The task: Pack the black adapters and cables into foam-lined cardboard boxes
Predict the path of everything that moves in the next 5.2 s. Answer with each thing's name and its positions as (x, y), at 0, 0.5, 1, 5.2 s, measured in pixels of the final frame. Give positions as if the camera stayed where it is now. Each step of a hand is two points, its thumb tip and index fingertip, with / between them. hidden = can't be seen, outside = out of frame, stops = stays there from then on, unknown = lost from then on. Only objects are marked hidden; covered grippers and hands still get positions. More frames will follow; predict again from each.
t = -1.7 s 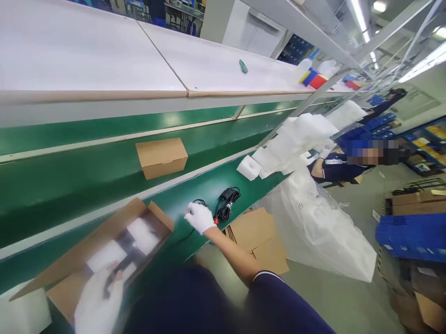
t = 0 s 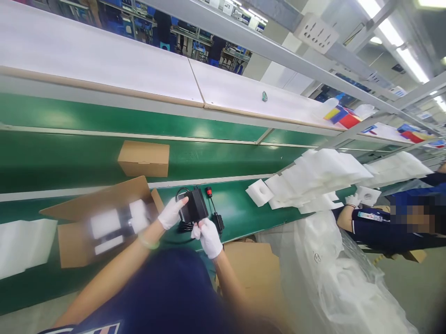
small black adapter with thin cable: (193, 205) (154, 229) (151, 222) (118, 216)
left hand: (186, 197)/(190, 193) (150, 231)/(172, 208) (126, 219)/(138, 222) (182, 250)/(185, 222)
right hand: (200, 219)/(198, 225) (180, 228)/(175, 224) (162, 227)/(161, 216) (221, 221)/(218, 210)

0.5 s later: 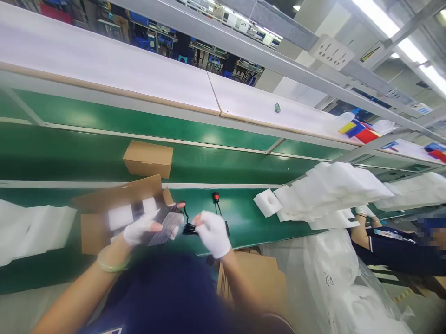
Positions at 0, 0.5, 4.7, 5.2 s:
small black adapter with thin cable: (166, 224) (164, 217) (130, 209) (130, 209)
black adapter with red plug and coiled cable: (223, 223) (223, 223) (228, 222) (247, 208)
left hand: (165, 222)/(185, 205) (145, 209)/(153, 214) (188, 248)/(193, 222) (161, 246)/(174, 231)
right hand: (191, 225)/(186, 221) (174, 222)/(173, 212) (229, 223)/(226, 213) unknown

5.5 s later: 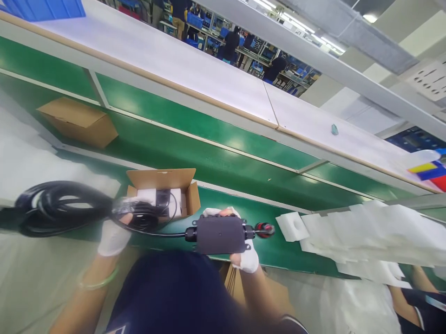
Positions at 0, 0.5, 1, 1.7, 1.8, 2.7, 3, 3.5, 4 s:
black adapter with red plug and coiled cable: (220, 235) (203, 250) (192, 215) (187, 196) (200, 209) (203, 207) (206, 206) stops
left hand: (136, 211)/(141, 200) (182, 193)/(177, 182) (197, 210)/(199, 199) (178, 212)/(181, 204) (177, 212)/(180, 201) (178, 212)/(180, 204) stops

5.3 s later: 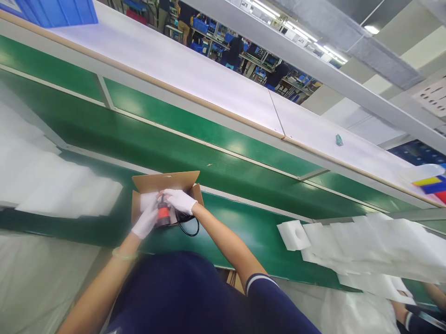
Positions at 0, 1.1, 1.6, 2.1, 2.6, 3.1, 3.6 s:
black adapter with red plug and coiled cable: (172, 209) (181, 202) (175, 189) (178, 191) stops
left hand: (165, 206)/(166, 193) (175, 188)/(174, 186) (171, 195)/(169, 195) (171, 207)/(174, 202) (178, 206)/(177, 202) (176, 205)/(175, 199) (172, 200)/(169, 198)
right hand: (168, 198)/(159, 196) (188, 228)/(191, 225) (175, 213)/(175, 207) (174, 214)/(174, 209) (177, 190)/(180, 182) (177, 186)/(177, 181) (183, 184)/(181, 181)

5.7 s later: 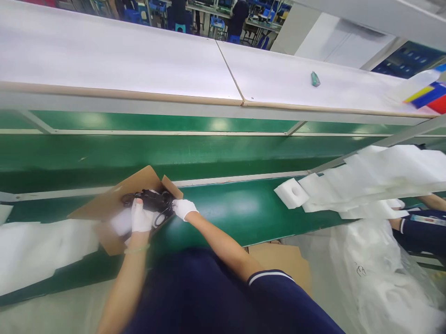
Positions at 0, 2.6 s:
black adapter with red plug and coiled cable: (153, 201) (164, 213)
left hand: (139, 199)/(143, 193) (169, 195)/(164, 187)

